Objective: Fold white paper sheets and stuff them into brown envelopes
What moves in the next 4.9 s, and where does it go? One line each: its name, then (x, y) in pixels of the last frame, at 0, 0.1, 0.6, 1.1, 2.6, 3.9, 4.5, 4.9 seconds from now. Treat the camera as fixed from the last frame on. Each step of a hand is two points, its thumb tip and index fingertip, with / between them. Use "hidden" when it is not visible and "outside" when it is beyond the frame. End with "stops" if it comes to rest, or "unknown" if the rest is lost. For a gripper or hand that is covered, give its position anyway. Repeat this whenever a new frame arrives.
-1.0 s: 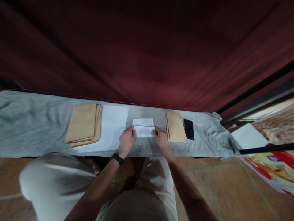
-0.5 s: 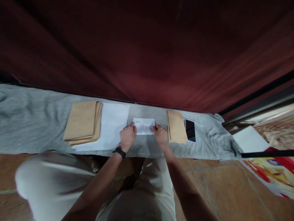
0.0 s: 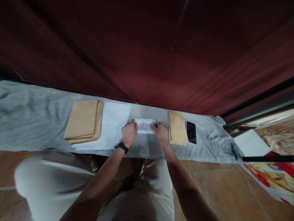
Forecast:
folded white paper sheet: (145, 126) (145, 126) (145, 126) (145, 126) (147, 125) (147, 133) stops
left hand: (136, 124)/(133, 124) (136, 124)/(133, 123) (135, 123)/(133, 123) (135, 123)/(133, 123) (131, 116)/(131, 118) (153, 140)/(153, 130) (151, 140)/(153, 131) (151, 140)/(152, 131)
right hand: (155, 125)/(157, 127) (155, 124)/(157, 127) (155, 124)/(157, 126) (155, 125)/(157, 126) (161, 131)/(159, 128) (146, 140)/(145, 130) (152, 141)/(152, 132) (154, 138)/(154, 131)

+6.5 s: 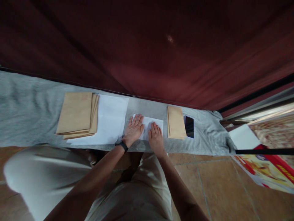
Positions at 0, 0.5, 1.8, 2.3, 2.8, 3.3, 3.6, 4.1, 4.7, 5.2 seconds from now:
folded white paper sheet: (147, 128) (147, 128) (147, 128) (147, 128) (147, 128) (147, 128) (147, 129) (147, 129) (141, 114) (149, 126)
left hand: (143, 126)/(143, 118) (142, 126)/(142, 118) (141, 134)/(139, 124) (142, 134)/(141, 125) (142, 134)/(141, 124) (148, 134)/(149, 125) (144, 135)/(145, 126) (144, 136)/(144, 127) (136, 127)/(123, 117) (133, 136)/(144, 131)
right hand: (150, 132)/(150, 124) (149, 128)/(151, 120) (153, 130)/(157, 123) (145, 141)/(146, 132) (153, 144)/(155, 135) (153, 144)/(156, 135) (155, 138)/(155, 131) (150, 119)/(149, 116) (155, 111)/(155, 114) (162, 123)/(159, 121)

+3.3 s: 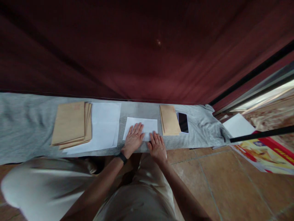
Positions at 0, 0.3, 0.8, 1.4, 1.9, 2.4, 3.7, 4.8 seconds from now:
folded white paper sheet: (142, 129) (142, 129) (142, 130) (133, 115) (142, 126) (140, 135) (140, 128) (139, 127)
left hand: (143, 134)/(143, 126) (139, 136)/(139, 127) (139, 137)/(138, 128) (129, 129)/(116, 120) (127, 137)/(137, 131) (127, 152)/(137, 145) (130, 131)/(130, 128) (130, 126)/(130, 124)
right hand: (149, 144)/(150, 134) (150, 138)/(150, 130) (144, 120)/(143, 117) (146, 111)/(146, 114) (154, 121)/(151, 120) (154, 143)/(148, 143) (151, 129)/(151, 126) (150, 125)/(150, 122)

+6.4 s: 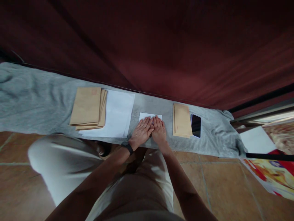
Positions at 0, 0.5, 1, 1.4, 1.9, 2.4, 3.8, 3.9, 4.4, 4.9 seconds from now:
left hand: (152, 129)/(152, 120) (150, 130)/(152, 120) (148, 131)/(152, 121) (149, 130)/(150, 121) (146, 129)/(145, 119) (145, 130)/(143, 120) (148, 126)/(148, 117) (147, 126)/(148, 117) (147, 127)/(148, 118) (146, 130)/(146, 120)
right hand: (153, 127)/(153, 119) (158, 126)/(161, 119) (149, 123)/(149, 116) (152, 124)/(153, 117) (153, 125)/(157, 117) (153, 125)/(157, 117) (151, 123)/(152, 116) (148, 122)/(148, 116) (150, 125)/(151, 117) (155, 127)/(159, 119)

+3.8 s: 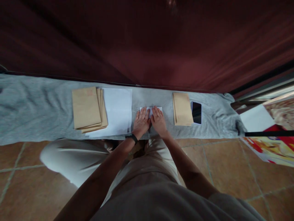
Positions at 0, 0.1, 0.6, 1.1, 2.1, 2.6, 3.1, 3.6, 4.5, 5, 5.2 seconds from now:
folded white paper sheet: (151, 115) (151, 115) (151, 115) (151, 115) (151, 114) (151, 112) (153, 121) stops
left hand: (149, 120)/(148, 111) (148, 120)/(148, 110) (149, 121)/(148, 112) (148, 124)/(146, 115) (146, 123)/(143, 113) (141, 113)/(142, 110) (142, 128)/(148, 127) (142, 127)/(148, 123) (152, 124)/(149, 114) stops
right hand: (152, 117)/(152, 110) (149, 116)/(148, 110) (151, 118)/(151, 110) (156, 120)/(159, 111) (159, 113)/(160, 115) (160, 113)/(161, 112) (167, 126)/(159, 121) (153, 123)/(151, 117) (153, 125)/(152, 116) (158, 123)/(161, 115) (158, 122)/(162, 114)

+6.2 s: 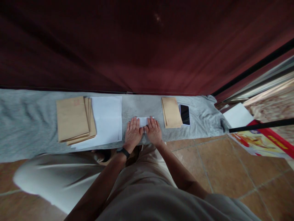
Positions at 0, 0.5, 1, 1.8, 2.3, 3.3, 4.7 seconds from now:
right hand: (145, 127)/(148, 119) (149, 128)/(154, 120) (149, 128)/(154, 120) (151, 128)/(154, 120) (143, 126)/(142, 119) (151, 127)/(153, 119) (147, 129)/(151, 120)

